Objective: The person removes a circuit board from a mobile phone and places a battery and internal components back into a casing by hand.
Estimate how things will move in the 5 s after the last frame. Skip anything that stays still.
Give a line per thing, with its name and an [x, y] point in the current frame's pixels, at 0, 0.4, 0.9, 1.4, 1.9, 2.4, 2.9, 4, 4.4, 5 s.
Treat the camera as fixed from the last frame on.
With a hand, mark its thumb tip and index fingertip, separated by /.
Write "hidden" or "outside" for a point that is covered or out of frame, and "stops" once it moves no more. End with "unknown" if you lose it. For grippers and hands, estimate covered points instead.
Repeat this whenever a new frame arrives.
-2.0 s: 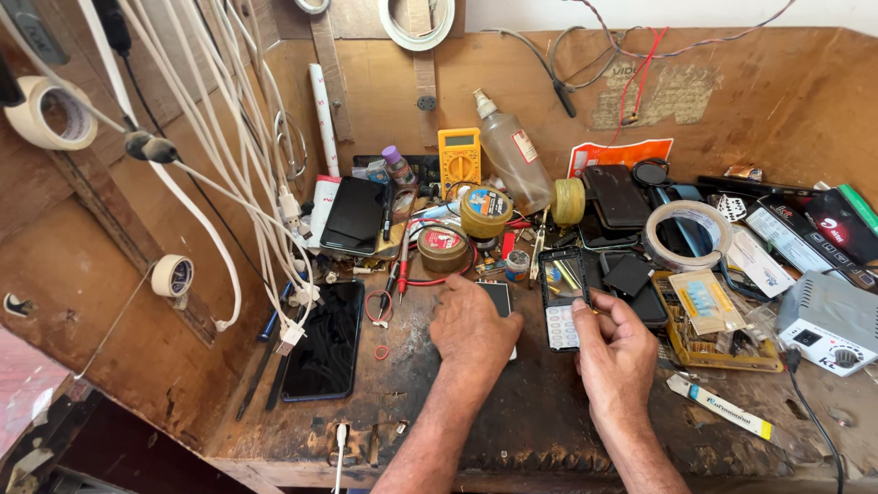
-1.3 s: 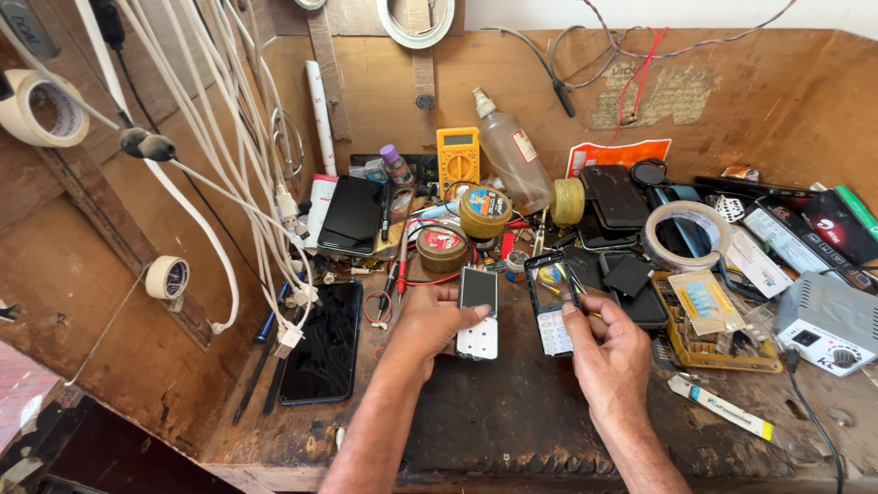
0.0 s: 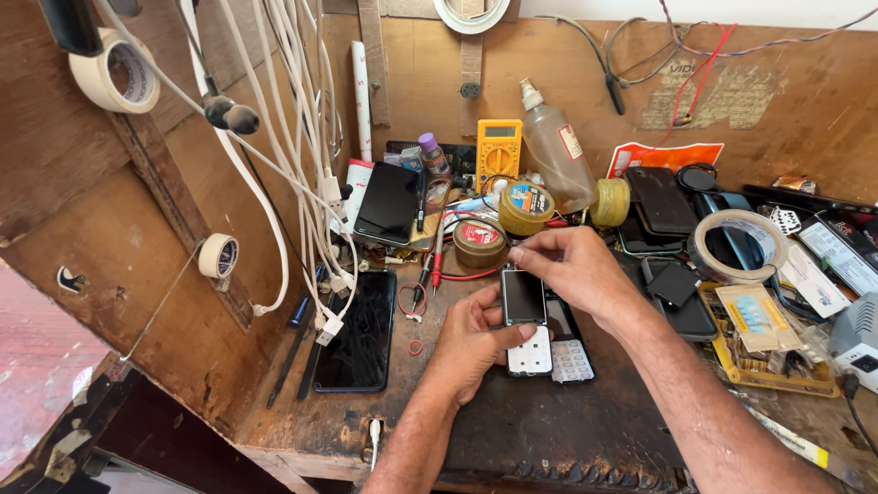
phone body with circuit board, screen and white keypad sheet: [525, 322] [527, 323] [525, 319] [508, 306] [508, 309] [511, 311] [513, 309] [510, 312] [522, 308] [521, 313]
black phone front casing with keypad: [567, 340] [567, 340] [567, 340] [558, 333] [571, 327] [603, 308] [571, 326] [569, 342] stops
left hand: [533, 333]/[529, 290] [532, 333]/[532, 289] [530, 332]/[530, 286] [516, 310]/[505, 282] [514, 314]/[504, 283] [518, 318]/[509, 286] [516, 320]/[507, 283] [526, 322]/[515, 283] [522, 330]/[516, 282] [522, 331]/[513, 282]
right hand: [515, 255]/[517, 259] [511, 261]/[514, 271] [551, 244]/[548, 243] [551, 343]/[584, 313] [568, 331]/[581, 332] [619, 308]/[597, 297] [590, 320]/[617, 309] [519, 255]/[518, 207] [557, 246]/[560, 200] [555, 249]/[561, 201]

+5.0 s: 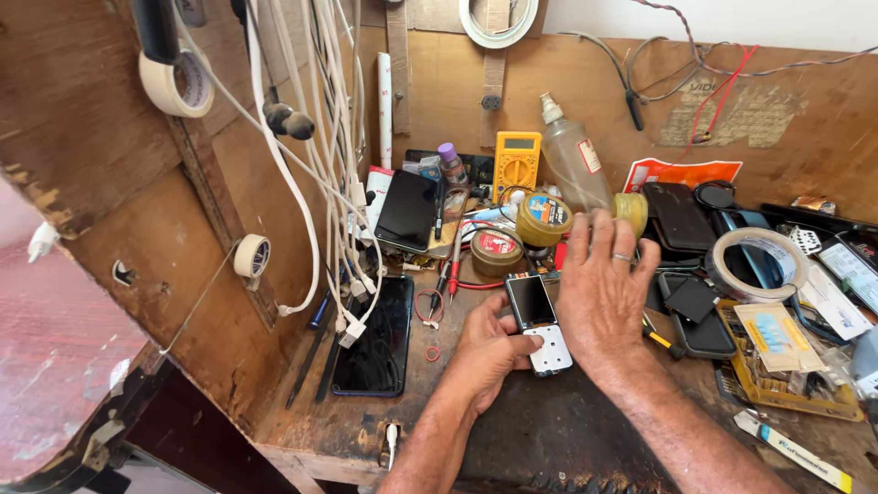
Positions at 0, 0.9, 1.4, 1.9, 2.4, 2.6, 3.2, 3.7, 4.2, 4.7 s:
black phone front casing with keypad: [606, 351] [606, 351] [606, 351] [606, 351] [606, 351] [606, 351] [606, 354] [605, 358] [657, 332] [638, 326]
right hand: [575, 262]/[583, 215] [559, 270]/[565, 225] [551, 273]/[555, 228] [614, 285]/[616, 229] [612, 298]/[625, 306] [603, 300]/[610, 297] [590, 363]/[635, 338] [583, 367]/[616, 356] [637, 332]/[629, 328] [656, 318]/[606, 311]

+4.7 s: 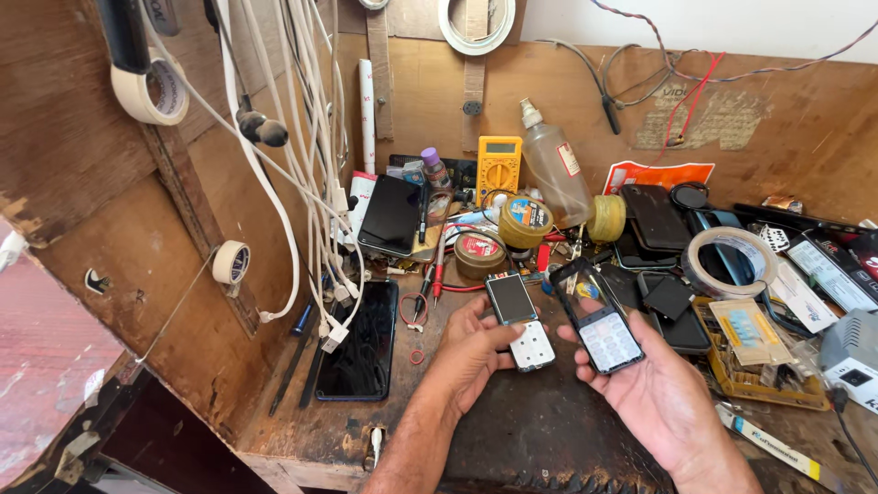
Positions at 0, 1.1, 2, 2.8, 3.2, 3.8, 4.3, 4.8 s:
phone body with circuit board, screen and white keypad sheet: [519, 321] [507, 324] [518, 317] [513, 320] [512, 316] [518, 311] [500, 313] [491, 309]
black phone front casing with keypad: [597, 317] [534, 314] [521, 311] [517, 317] [515, 313] [520, 310] [496, 317] [488, 314]
left hand: [521, 326]/[519, 297] [474, 285]/[515, 288] [476, 287]/[512, 290] [500, 300]/[512, 294] [495, 300]/[511, 291] [504, 303]/[515, 293] [459, 281]/[505, 289] [450, 285]/[499, 276]
right hand: [634, 315]/[586, 309] [521, 340]/[560, 298] [508, 337]/[538, 298] [532, 336]/[552, 323] [534, 341]/[536, 332] [536, 343]/[538, 332] [519, 352]/[524, 322] [503, 357]/[532, 315]

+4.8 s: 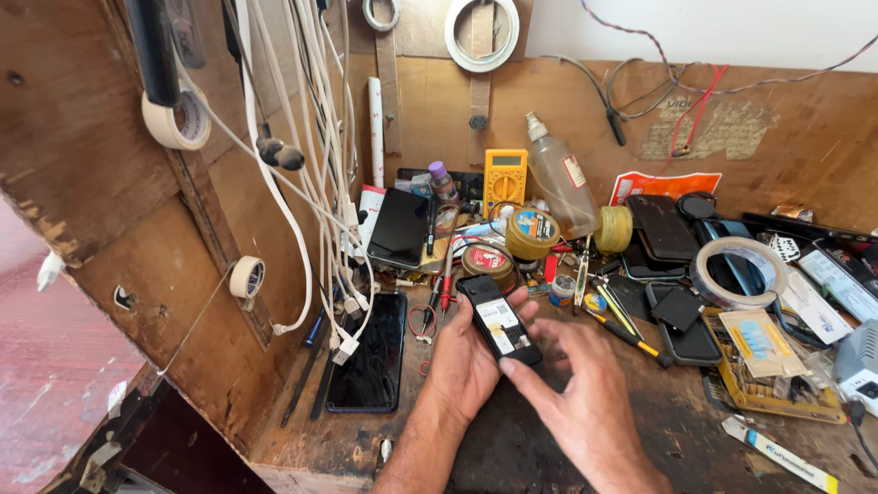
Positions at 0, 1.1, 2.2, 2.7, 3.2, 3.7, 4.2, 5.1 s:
phone body with circuit board, screen and white keypad sheet: [498, 320] [515, 311] [591, 322] [606, 336] [610, 354] [609, 342] [570, 321] [561, 323]
black phone front casing with keypad: [495, 324] [507, 334] [513, 337] [539, 314] [546, 320] [548, 326] [552, 338] [558, 327]
left hand: [457, 296]/[506, 287] [468, 294]/[503, 292] [524, 325]/[522, 301] [572, 308]/[553, 285] [581, 321]/[560, 288] [514, 290]/[559, 294] [525, 304]/[539, 279] [526, 303]/[544, 275]
right hand: [510, 367]/[538, 326] [544, 346]/[540, 330] [640, 353]/[608, 345] [656, 366]/[611, 356] [637, 345]/[595, 341] [625, 337]/[608, 330] [565, 333]/[581, 316] [553, 336]/[577, 311]

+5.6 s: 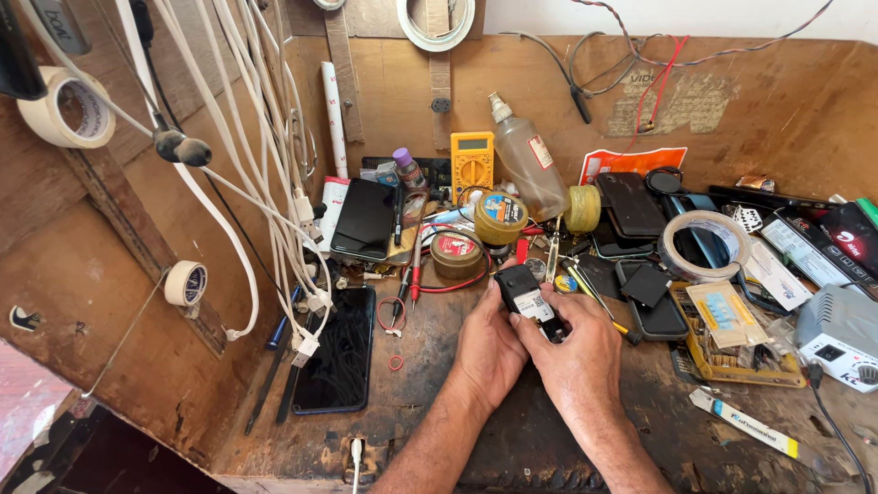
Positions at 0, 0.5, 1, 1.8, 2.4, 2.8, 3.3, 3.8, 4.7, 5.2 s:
phone body with circuit board, screen and white keypad sheet: [530, 303] [531, 312] [531, 315] [529, 317] [525, 315] [575, 310] [565, 304] [560, 301] [557, 299] [579, 286]
black phone front casing with keypad: [527, 307] [529, 315] [528, 319] [527, 321] [522, 319] [575, 314] [566, 301] [561, 298] [558, 297] [580, 288]
left hand: [490, 280]/[517, 259] [508, 285]/[516, 267] [510, 288]/[503, 264] [526, 300]/[504, 268] [520, 296]/[502, 270] [528, 280]/[530, 274] [561, 296]/[563, 274] [552, 299]/[558, 279] [541, 286]/[548, 272] [541, 305]/[537, 271]
right hand: [519, 319]/[543, 292] [592, 323]/[584, 321] [557, 339]/[554, 341] [548, 346]/[552, 344] [567, 338]/[555, 342] [610, 316]/[615, 301] [573, 309]/[585, 287] [570, 310]/[581, 285] [568, 298]/[574, 282] [614, 282]/[618, 272]

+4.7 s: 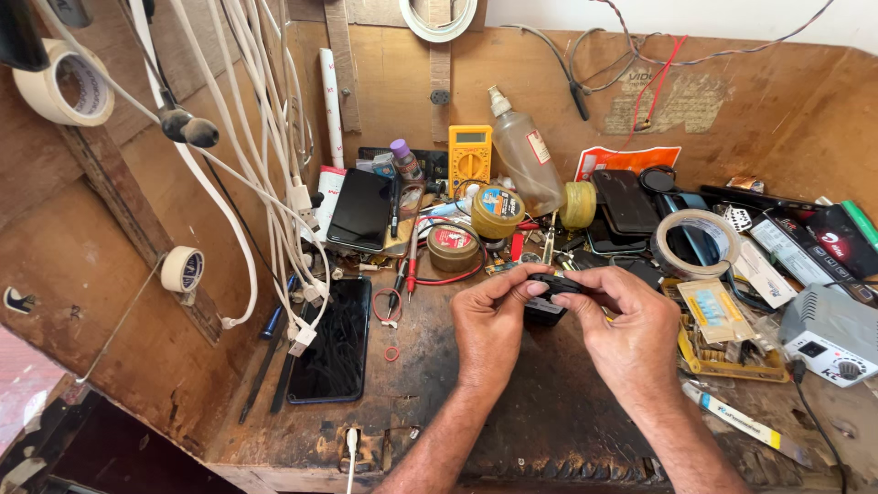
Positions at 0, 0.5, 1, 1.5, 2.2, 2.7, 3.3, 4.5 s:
phone body with circuit board, screen and white keypad sheet: [553, 296] [574, 283] [572, 298] [561, 316] [560, 329] [547, 331] [531, 341] [497, 297]
black phone front casing with keypad: [554, 294] [576, 286] [572, 301] [561, 312] [558, 332] [547, 333] [531, 341] [497, 300]
left hand: [537, 283]/[545, 269] [536, 302]/[533, 268] [531, 305]/[531, 286] [536, 315]/[542, 297] [537, 297]/[534, 285] [529, 316]/[531, 301] [500, 318]/[504, 310] [490, 314]/[492, 285]
right hand: [564, 295]/[570, 279] [610, 280]/[613, 271] [621, 302]/[621, 293] [554, 310]/[563, 298] [571, 303]/[568, 300] [575, 317]/[571, 302] [540, 336]/[543, 323] [680, 317]/[674, 319]

